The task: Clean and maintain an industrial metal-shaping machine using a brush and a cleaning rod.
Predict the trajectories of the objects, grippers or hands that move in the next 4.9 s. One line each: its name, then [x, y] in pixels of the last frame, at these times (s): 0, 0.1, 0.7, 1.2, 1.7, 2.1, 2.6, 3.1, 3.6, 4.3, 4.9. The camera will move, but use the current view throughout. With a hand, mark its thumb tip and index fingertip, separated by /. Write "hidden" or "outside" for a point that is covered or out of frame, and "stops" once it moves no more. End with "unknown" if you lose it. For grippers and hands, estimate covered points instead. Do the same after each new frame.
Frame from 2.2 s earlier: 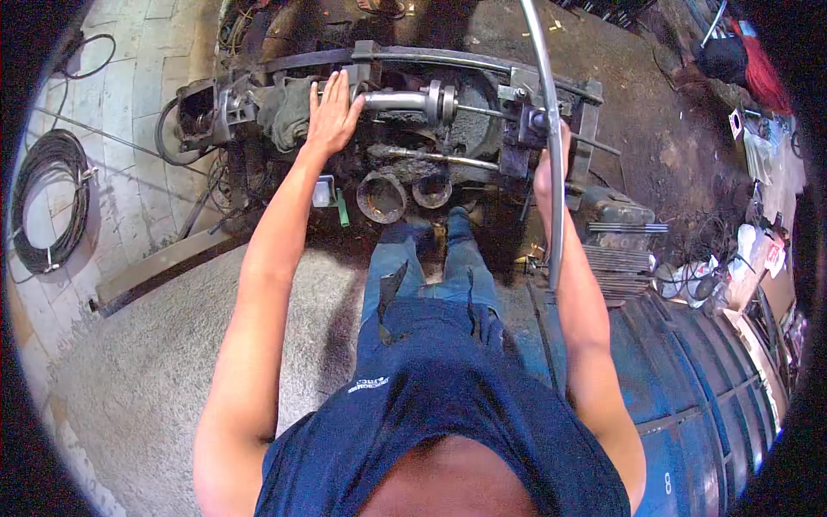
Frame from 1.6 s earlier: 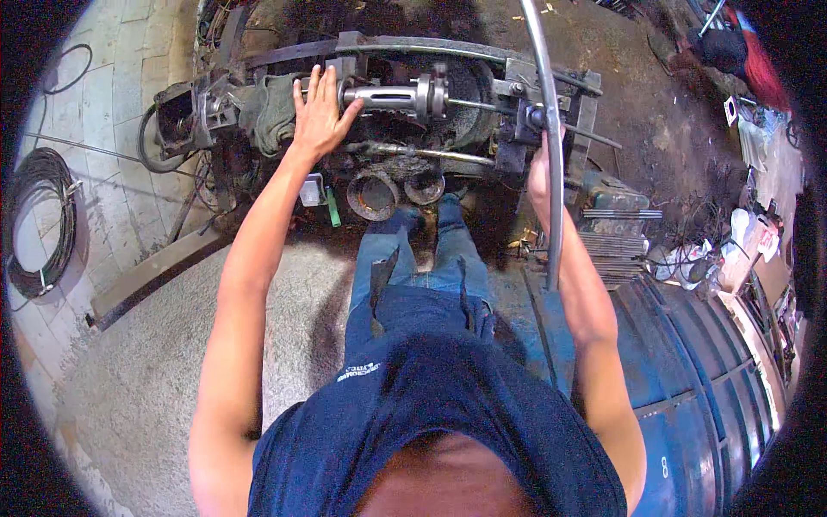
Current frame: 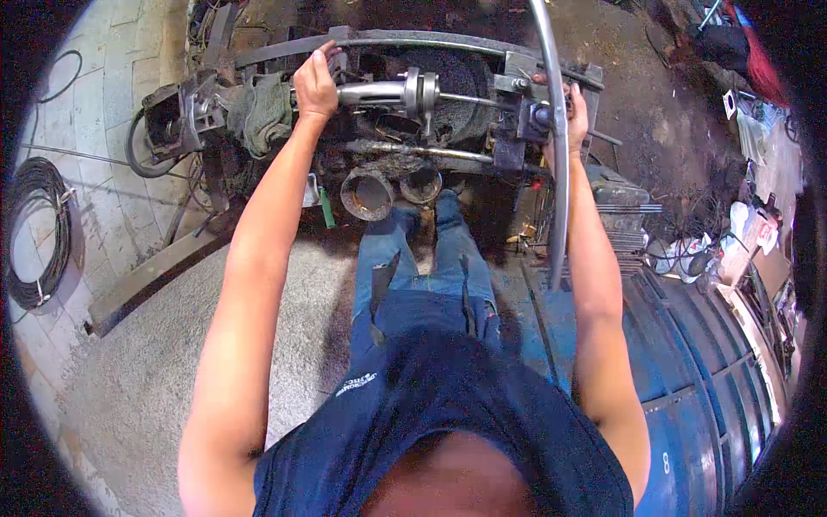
long silver handle bar: [560, 116] [560, 116] [560, 116] [560, 116] [560, 116] [536, 112] [543, 109] [545, 111] stops
green lever handle: [326, 208] [326, 208] [326, 208] [326, 208] [326, 208] [321, 194] [332, 189] stops
dark sliding vise carriage: [527, 123] [527, 122] [527, 123] [510, 116] stops
left hand: [316, 52]/[331, 43] [315, 52]/[332, 44] [313, 53]/[328, 37] [310, 54]/[318, 35] [312, 52]/[308, 38] [326, 188]/[308, 177] [340, 196]/[330, 184] stops
right hand: [578, 88]/[544, 78] [575, 84]/[540, 77] [557, 87]/[529, 81] [542, 79]/[514, 71] [558, 87]/[558, 70] [521, 92]/[548, 61] [528, 94]/[554, 68] [531, 94]/[554, 78] [534, 92]/[557, 87] stops

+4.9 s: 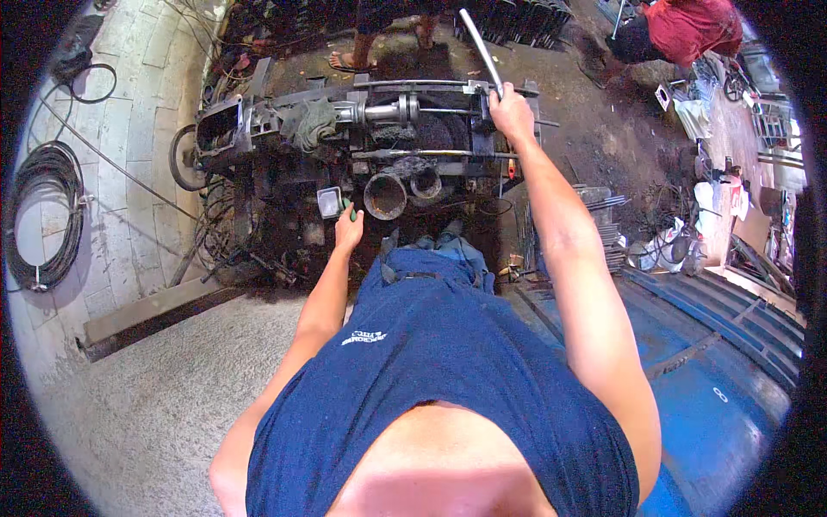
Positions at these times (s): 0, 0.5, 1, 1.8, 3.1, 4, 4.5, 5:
right hand: [494, 92]/[506, 91] [495, 92]/[508, 91] [496, 92]/[509, 94] [498, 92]/[510, 94] [498, 92]/[512, 92] [499, 93]/[507, 98] [498, 95]/[497, 68] [502, 97]/[511, 70]

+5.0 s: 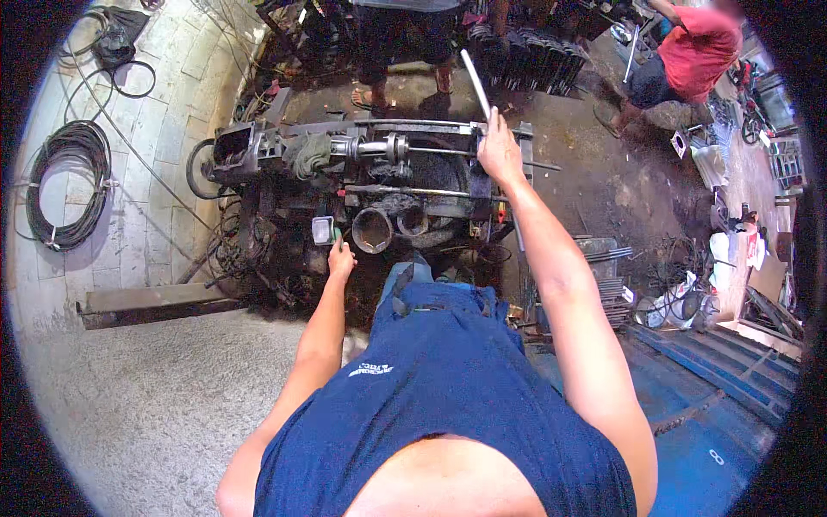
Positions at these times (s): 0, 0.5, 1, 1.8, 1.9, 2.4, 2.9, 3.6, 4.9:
long silver handle bar: [496, 136] [498, 136] [501, 136] [505, 138] [502, 137] [502, 137] [507, 139] [496, 136] [514, 141]
right hand: [491, 137]/[501, 109] [492, 135]/[505, 116] [492, 134]/[506, 118] [495, 135]/[509, 121] [495, 134]/[508, 121] [495, 135]/[509, 121] [495, 134]/[507, 118] [495, 134]/[507, 119] [505, 135]/[517, 122]

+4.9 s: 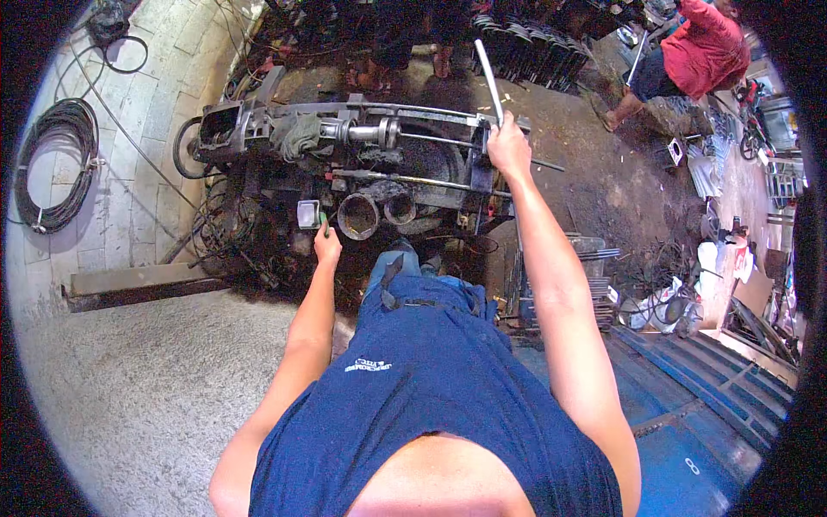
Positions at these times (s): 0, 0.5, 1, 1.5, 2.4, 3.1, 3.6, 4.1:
long silver handle bar: [503, 132] [500, 132] [503, 131] [505, 131] [508, 129] [523, 127] [535, 138] [533, 132]
green lever handle: [324, 222] [321, 223] [321, 223] [321, 223] [335, 240] [330, 232] stops
dark sliding vise carriage: [482, 153] [482, 153] [482, 153] [482, 153] [477, 143] [509, 154] stops
left hand: [329, 229]/[324, 223] [327, 228]/[322, 221] [327, 230]/[322, 224] [327, 229]/[322, 225] [342, 255]/[326, 255] [477, 85]/[498, 65] [459, 102]/[451, 99] [473, 178]/[450, 163]
right hand: [494, 125]/[507, 112] [494, 125]/[508, 111] [493, 125]/[507, 111] [497, 126]/[511, 113] [500, 129]/[518, 129] [527, 206]/[532, 213] [569, 185]/[569, 181] [560, 90]/[559, 93]

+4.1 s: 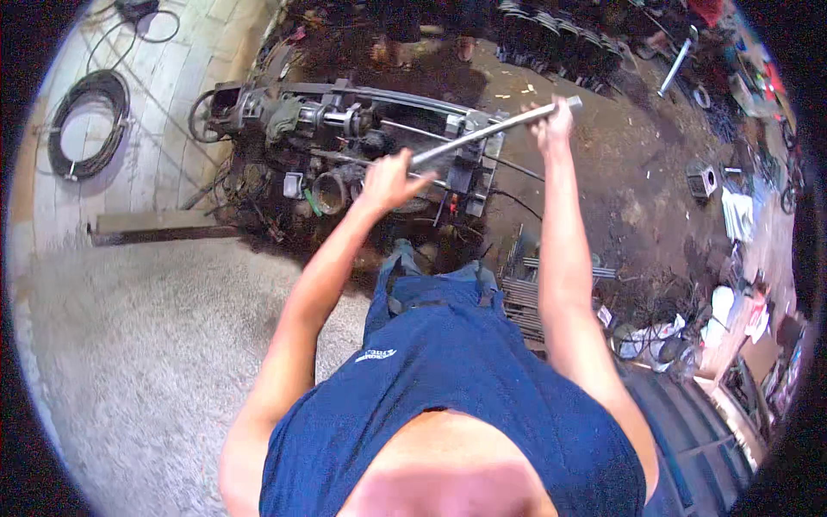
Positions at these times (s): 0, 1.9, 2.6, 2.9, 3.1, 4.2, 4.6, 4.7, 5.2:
thin steel rod: [504, 162] [503, 162] [684, 219] [636, 213] [585, 222] [544, 187] [496, 161] [504, 166] [488, 156]
left hand: [421, 173]/[406, 155] [339, 284]/[344, 286] [341, 232]/[339, 229] [385, 212]/[378, 204] [410, 209]/[404, 200] [432, 138]/[431, 155] [421, 137]/[424, 140] [427, 137]/[428, 139] [414, 127]/[417, 132]
right hand: [547, 90]/[552, 94] [496, 153]/[488, 158] [694, 219]/[690, 216] [633, 211]/[635, 205] [583, 224]/[584, 218] [529, 181]/[526, 176] [477, 159]/[475, 157] stops

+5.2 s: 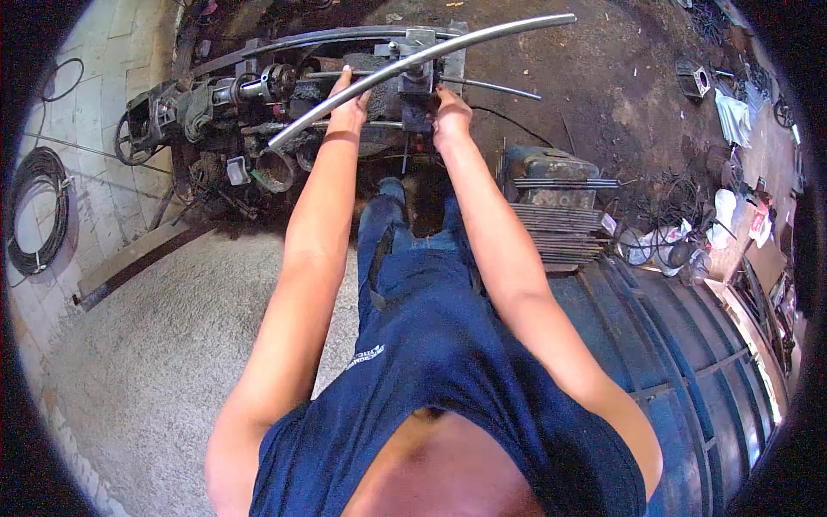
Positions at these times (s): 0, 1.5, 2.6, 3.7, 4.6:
long silver handle bar: [411, 61] [390, 50] [421, 65] [404, 72] [401, 52]
thin steel rod: [442, 79] [427, 70] stops
left hand: [343, 69]/[349, 73] [304, 183]/[308, 178] [256, 117]/[272, 113] outside [275, 138]/[282, 133]
right hand: [437, 87]/[431, 85] [445, 142]/[466, 128] outside [427, 174]/[444, 193] [429, 160]/[451, 154]

